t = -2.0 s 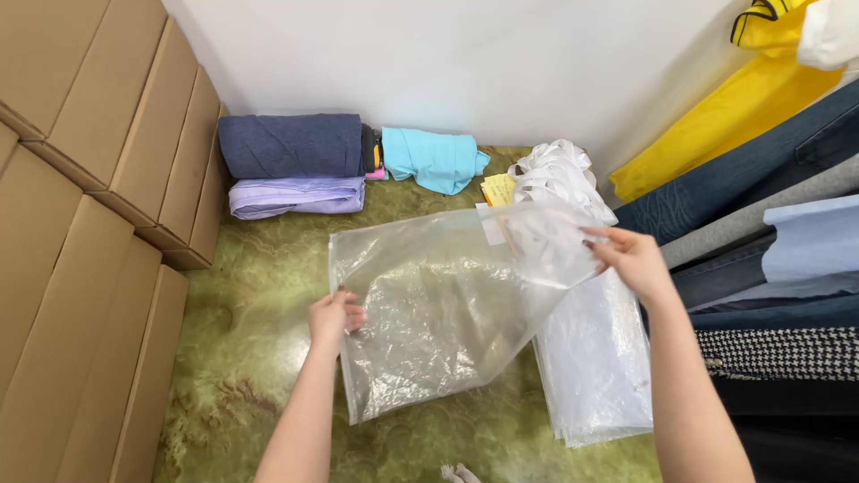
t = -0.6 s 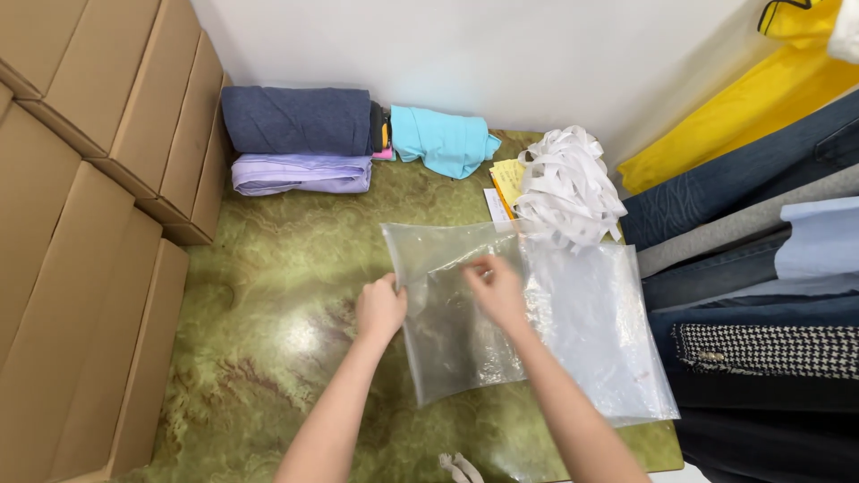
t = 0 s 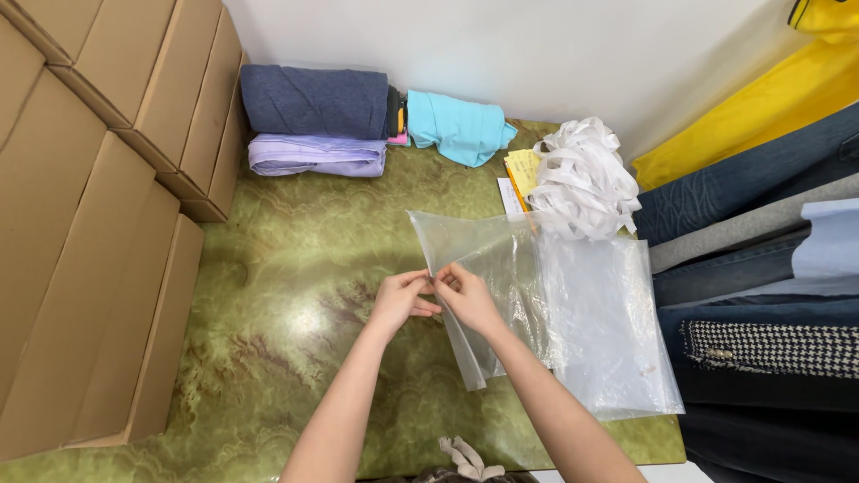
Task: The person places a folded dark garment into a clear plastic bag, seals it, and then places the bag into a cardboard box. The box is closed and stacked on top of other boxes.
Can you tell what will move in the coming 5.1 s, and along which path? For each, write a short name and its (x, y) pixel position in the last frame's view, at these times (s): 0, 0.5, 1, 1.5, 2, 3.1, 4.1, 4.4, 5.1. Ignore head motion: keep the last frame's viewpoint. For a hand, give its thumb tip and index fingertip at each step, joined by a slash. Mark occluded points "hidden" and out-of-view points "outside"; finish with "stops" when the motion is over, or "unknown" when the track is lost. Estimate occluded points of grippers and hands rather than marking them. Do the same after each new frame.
left hand: (425, 278)/(429, 270) (428, 277)/(430, 270) (427, 278)/(430, 271) (425, 276)/(429, 271) (436, 276)/(439, 274) (432, 280)/(437, 277) (417, 284)/(417, 293) (403, 285)/(402, 294) (422, 227)/(418, 233)
right hand: (436, 285)/(436, 283) (441, 287)/(434, 280) (441, 290)/(434, 280) (442, 291)/(433, 283) (436, 266)/(435, 281) (437, 270)/(436, 283) (434, 291)/(445, 303) (475, 272)/(479, 286) (443, 290)/(456, 302)

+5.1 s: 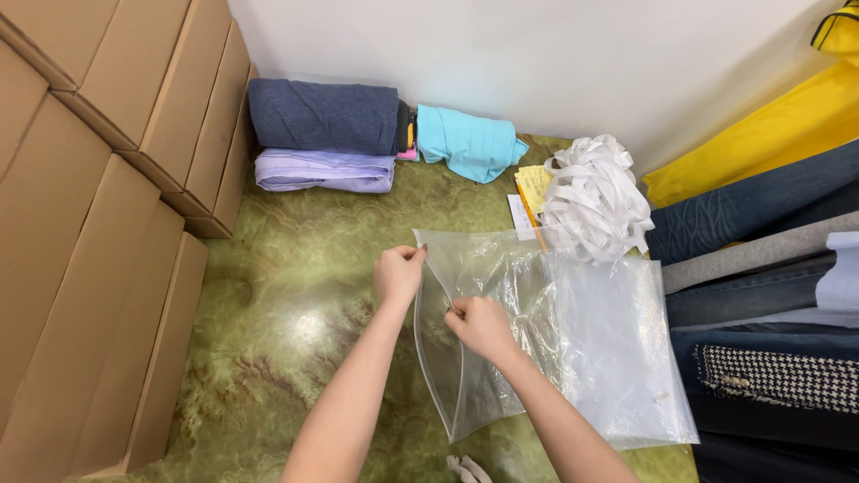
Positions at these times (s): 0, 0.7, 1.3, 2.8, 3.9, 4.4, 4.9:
clear plastic zip bag: (526, 325) (529, 329) (516, 315) (491, 282) (506, 308) (509, 312) (509, 317)
folded navy garment: (323, 117) (323, 117) (323, 117) (326, 110) (294, 311) (307, 352) (318, 372)
left hand: (429, 250)/(425, 255) (416, 240)/(407, 237) (418, 333)/(411, 299) (321, 122)/(332, 87) (304, 316)/(293, 280) (348, 345)/(301, 300) (361, 364)/(327, 331)
right hand: (451, 316)/(463, 330) (452, 317)/(461, 331) (463, 286)/(476, 309) (440, 282)/(456, 293) (437, 295)/(445, 305) (438, 299)/(447, 308) (437, 307)/(447, 314)

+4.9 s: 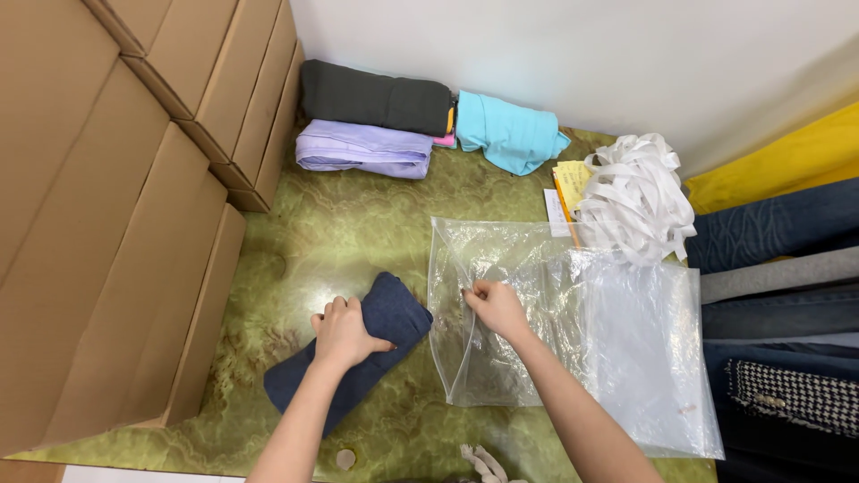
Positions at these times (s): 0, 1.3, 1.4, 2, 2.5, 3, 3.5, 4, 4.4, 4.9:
clear plastic zip bag: (540, 315) (544, 320) (542, 320) (528, 312) (520, 308) (523, 317) (516, 317) (515, 319) (487, 318) (456, 299)
folded navy garment: (349, 353) (400, 352) (399, 351) (461, 311) (463, 314) (496, 310) (500, 310) (500, 310) (468, 322) (441, 330)
left hand: (391, 349)/(359, 314) (451, 350)/(442, 293) (455, 346)/(445, 292) (480, 285)/(447, 273) (464, 341)/(423, 326) (501, 328)/(478, 314) (410, 234)/(403, 244) (441, 221)/(439, 229) (391, 264)/(391, 273) (335, 341)/(339, 346)
right hand: (468, 299)/(476, 307) (490, 318)/(494, 332) (485, 321)/(491, 335) (458, 345)/(473, 355) (458, 391)/(474, 409) (445, 399)/(465, 413) (512, 400)/(512, 440) (534, 396)/(525, 385) (518, 396)/(508, 402) (528, 358)/(519, 364)

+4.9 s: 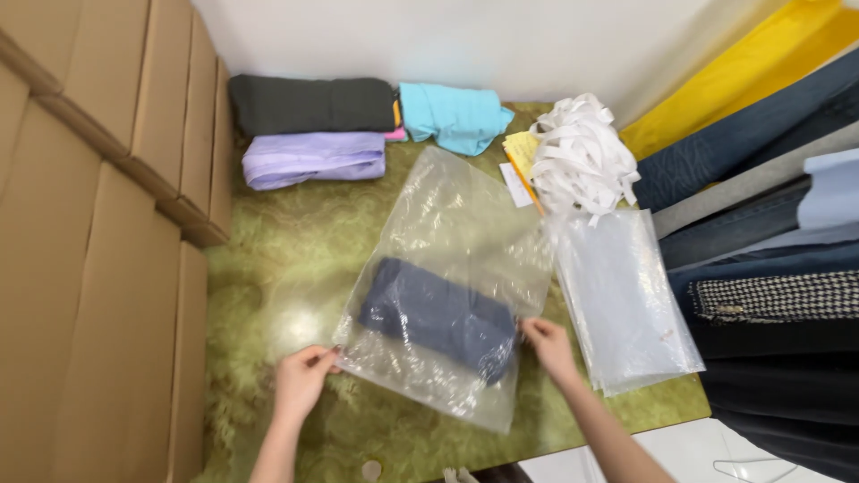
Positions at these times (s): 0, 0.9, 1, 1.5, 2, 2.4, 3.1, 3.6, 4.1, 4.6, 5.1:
clear plastic zip bag: (446, 284) (491, 289) (491, 290) (497, 294) (497, 290) (502, 289) (492, 290) (490, 288) (484, 282) (483, 285) (465, 282)
folded navy garment: (438, 318) (495, 319) (495, 319) (495, 319) (495, 319) (495, 319) (493, 316) (486, 304) (475, 285) (459, 249) (438, 197)
left hand: (336, 355)/(341, 359) (447, 418)/(442, 419) (453, 425)/(420, 397) (473, 409)/(471, 409) (471, 397)/(475, 400) (480, 403)/(480, 416) (433, 402)/(412, 401) (440, 405)/(444, 432) (447, 407)/(447, 435) (444, 408)/(444, 430) (435, 407)/(426, 430)
right hand: (524, 325)/(517, 332) (582, 295)/(582, 289) (586, 322)/(582, 322) (536, 429)/(527, 398) (494, 424)/(511, 376) (493, 399)/(518, 350) (482, 372)/(522, 324) (462, 352)/(511, 305) (451, 330)/(499, 282) (435, 291)/(479, 240) (415, 232)/(454, 182)

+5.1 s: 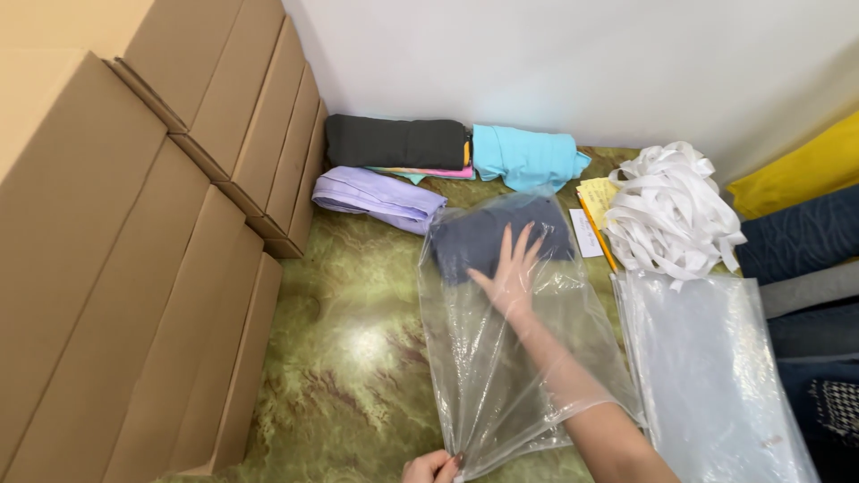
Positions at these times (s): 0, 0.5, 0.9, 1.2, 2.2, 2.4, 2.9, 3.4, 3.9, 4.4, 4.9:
clear plastic zip bag: (513, 329) (517, 331) (524, 333) (531, 343) (562, 363) (565, 363) (552, 359) (555, 378) (563, 405) (554, 392) (557, 393)
folded navy garment: (501, 236) (500, 235) (500, 237) (500, 237) (500, 237) (500, 237) (500, 237) (506, 254) (520, 282) stops
left hand: (460, 456)/(447, 478) (458, 461)/outside (461, 479)/outside outside outside outside outside outside outside (450, 473)/(446, 423) (481, 436)/(496, 413)
right hand: (466, 270)/(511, 224) (478, 290)/(514, 249) (588, 450)/(584, 431) (666, 471)/(653, 474) outside outside (656, 444)/(658, 461) (689, 465)/(677, 462) outside outside (749, 459)/(728, 475)

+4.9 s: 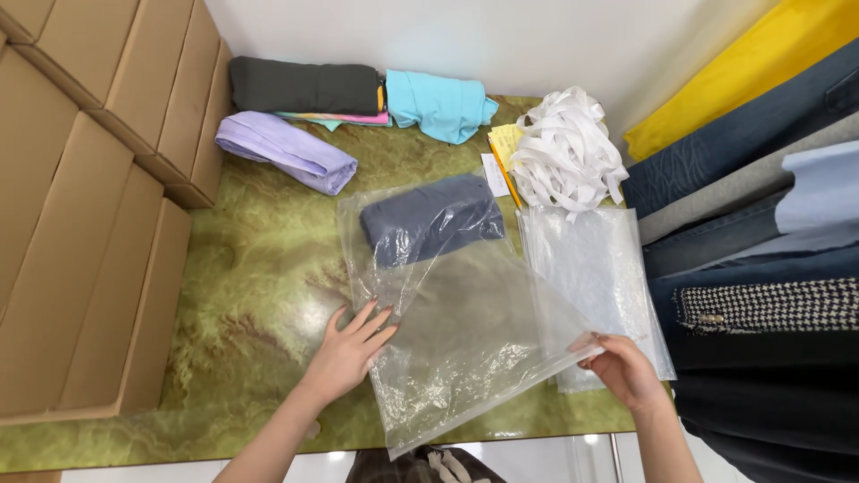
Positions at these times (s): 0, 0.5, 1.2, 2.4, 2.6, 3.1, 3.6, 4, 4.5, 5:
clear plastic zip bag: (450, 306) (423, 226) (404, 209) (411, 270) (411, 269) (413, 269) (413, 268) (413, 270) (413, 273) (410, 279)
folded navy garment: (432, 219) (432, 219) (422, 218) (416, 269) stops
left hand: (382, 349)/(395, 328) (362, 293)/(370, 295) (348, 269)/(353, 271) (382, 289)/(370, 251) (402, 262)/(392, 228) (404, 263)/(395, 230) (401, 264)/(394, 231) (402, 270)/(394, 238) (402, 275)/(395, 242) (395, 270)/(388, 247)
right hand: (598, 340)/(583, 356) (567, 194)/(538, 185) (486, 226)/(488, 221) (452, 266)/(470, 232) (424, 255)/(435, 219) (421, 258)/(434, 225) (418, 257)/(432, 227) (418, 261)/(428, 232) (417, 263)/(427, 234) (431, 261)/(438, 238)

